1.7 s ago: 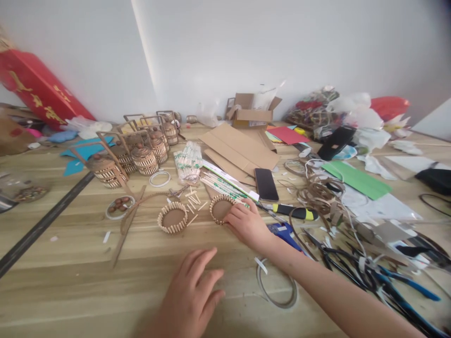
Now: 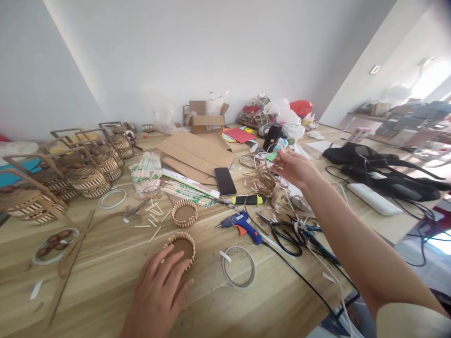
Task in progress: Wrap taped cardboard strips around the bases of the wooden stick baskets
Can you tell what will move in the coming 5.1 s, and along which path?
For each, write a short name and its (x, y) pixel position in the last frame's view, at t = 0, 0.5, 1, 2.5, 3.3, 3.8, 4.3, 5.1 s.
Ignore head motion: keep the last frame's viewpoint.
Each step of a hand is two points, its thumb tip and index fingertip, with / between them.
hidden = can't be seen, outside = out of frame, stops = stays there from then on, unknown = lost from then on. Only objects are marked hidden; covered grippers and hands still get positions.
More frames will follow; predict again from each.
narrow brown cardboard strip: (268, 169) (196, 235) (198, 311) (199, 313) (208, 323) stops
thin roll of white double-sided tape: (238, 267) (238, 267) (238, 267) (238, 267) (238, 267) (233, 255) (263, 233) (197, 290)
left hand: (189, 276)/(190, 262) (205, 238)/(196, 215) (170, 313)/outside outside outside/(182, 320) outside/(189, 320) outside/(189, 322) (171, 336)/(176, 324)
right hand: (276, 151)/(280, 158) (226, 233)/(226, 241) (239, 293)/(241, 301) (262, 277)/(260, 277) (237, 272)/(238, 271) (244, 249)/(245, 258) (247, 266)/(244, 253) (200, 321)/(189, 323)

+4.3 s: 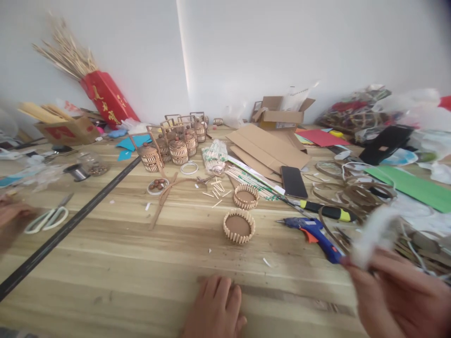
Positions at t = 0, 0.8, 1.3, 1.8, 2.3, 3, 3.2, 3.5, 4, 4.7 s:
thin roll of white double-sided tape: (372, 239) (257, 263) (290, 244) (306, 264) (294, 248) (274, 291) (284, 278) (286, 287) (329, 328) outside
left hand: (240, 318)/(236, 291) (230, 283)/(235, 278) (242, 307)/(245, 270) outside/(244, 306) outside/(246, 315) (242, 290)/(245, 292) (240, 291)/(247, 295) (243, 311)/(250, 313) outside/(252, 320) (243, 318)/(242, 289)
right hand: (333, 267)/(329, 253) (259, 289)/(247, 285) (284, 266)/(273, 265) (324, 258)/(325, 270) (307, 240)/(310, 246) (288, 267)/(289, 277) (298, 261)/(298, 268) (296, 265)/(298, 273) (312, 293)/(315, 303) (276, 317)/(288, 322)

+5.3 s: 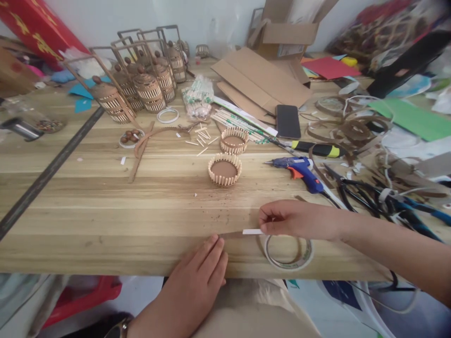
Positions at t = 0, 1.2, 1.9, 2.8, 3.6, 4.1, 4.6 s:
narrow brown cardboard strip: (265, 231) (255, 226) (257, 229) (274, 230) (352, 239) (297, 216) (305, 248)
thin roll of white double-sided tape: (288, 248) (256, 255) (257, 255) (256, 254) hidden hidden hidden
left hand: (223, 270)/(226, 254) (220, 276)/(224, 258) (217, 273)/(220, 256) (219, 234)/(223, 244) (236, 233)/(227, 246) (218, 222)/(212, 235) (205, 231)/(208, 228)
right hand: (259, 233)/(266, 235) (232, 230)/(233, 236) (232, 229)/(232, 235) (233, 232)/(232, 237) (246, 252)/(241, 248) (268, 259)/(264, 270) (306, 266)/(303, 277)

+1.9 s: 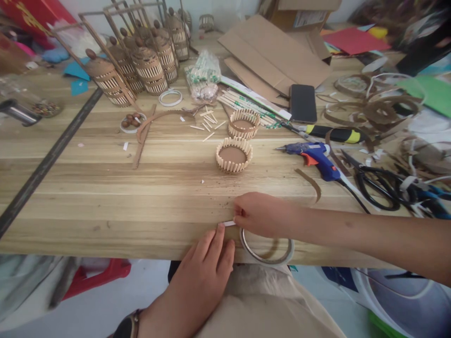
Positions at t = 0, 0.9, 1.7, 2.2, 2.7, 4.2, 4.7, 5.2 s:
narrow brown cardboard strip: (283, 215) (291, 213) (325, 218) (285, 200) (292, 231) (312, 219) (298, 221) (271, 228)
thin roll of white double-sided tape: (267, 242) (267, 241) hidden hidden hidden (278, 250) (286, 247) (304, 246)
left hand: (227, 258)/(229, 242) (229, 221)/(232, 231) (249, 221)/(238, 233) (228, 209)/(222, 222) (215, 218)/(217, 215) (234, 235)/(237, 238) (234, 238)/(236, 242) (232, 249)/(234, 236)
right hand: (241, 217)/(241, 223) (243, 219)/(241, 224) (257, 239)/(252, 235) (284, 247)/(279, 257) (325, 254)/(321, 264) (253, 230)/(242, 238) (262, 235)/(253, 235) (268, 226)/(272, 235)

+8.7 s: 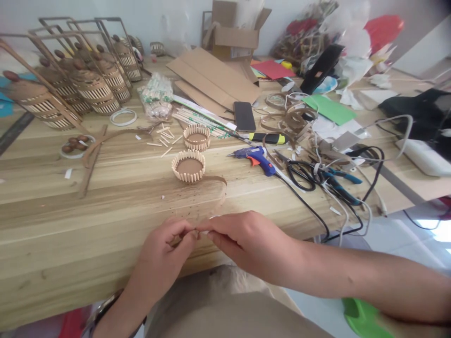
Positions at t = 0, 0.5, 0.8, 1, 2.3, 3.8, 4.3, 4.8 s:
narrow brown cardboard strip: (221, 202) (217, 204) (218, 205) (179, 195) (209, 221) (206, 225) stops
thin roll of white double-sided tape: (232, 232) (227, 227) (227, 229) (249, 231) (252, 187) (243, 191) (241, 190) (239, 193)
left hand: (193, 229)/(192, 248) (191, 237)/(184, 261) (190, 246)/(182, 268) (155, 227)/(160, 243) (189, 232)/(200, 225) (216, 218)/(221, 223) (215, 221)/(217, 222) (216, 220)/(218, 225)
right hand: (213, 234)/(197, 237) (227, 251)/(201, 251) (227, 261)/(212, 272) (253, 259)/(232, 268) (235, 211)/(242, 217) (230, 213)/(233, 217) (228, 213)/(227, 218) (226, 216)/(229, 224)

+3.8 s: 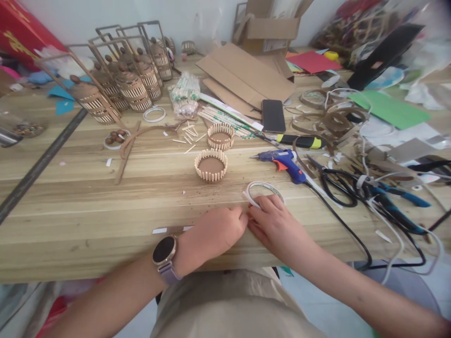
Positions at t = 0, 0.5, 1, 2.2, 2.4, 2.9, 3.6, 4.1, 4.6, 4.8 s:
thin roll of white double-sided tape: (265, 197) (263, 196) (261, 199) (258, 203) (258, 202) (258, 204) (259, 205) (258, 205) (307, 212) (283, 265)
left hand: (234, 221)/(238, 226) (231, 223)/(234, 225) (233, 222)/(235, 228) (235, 223)/(235, 230) (236, 222)/(236, 227) (211, 200)/(217, 191) (228, 220)/(231, 230) (220, 223)/(232, 215) (217, 244)/(226, 232) (215, 255)/(222, 240)
right hand: (249, 218)/(252, 223) (247, 218)/(245, 222) (244, 221)/(247, 229) (247, 224)/(247, 231) (248, 225)/(246, 230) (248, 225)/(243, 226) (251, 224)/(251, 228) (250, 224)/(245, 225) (281, 209)/(282, 214) (253, 231)/(260, 239)

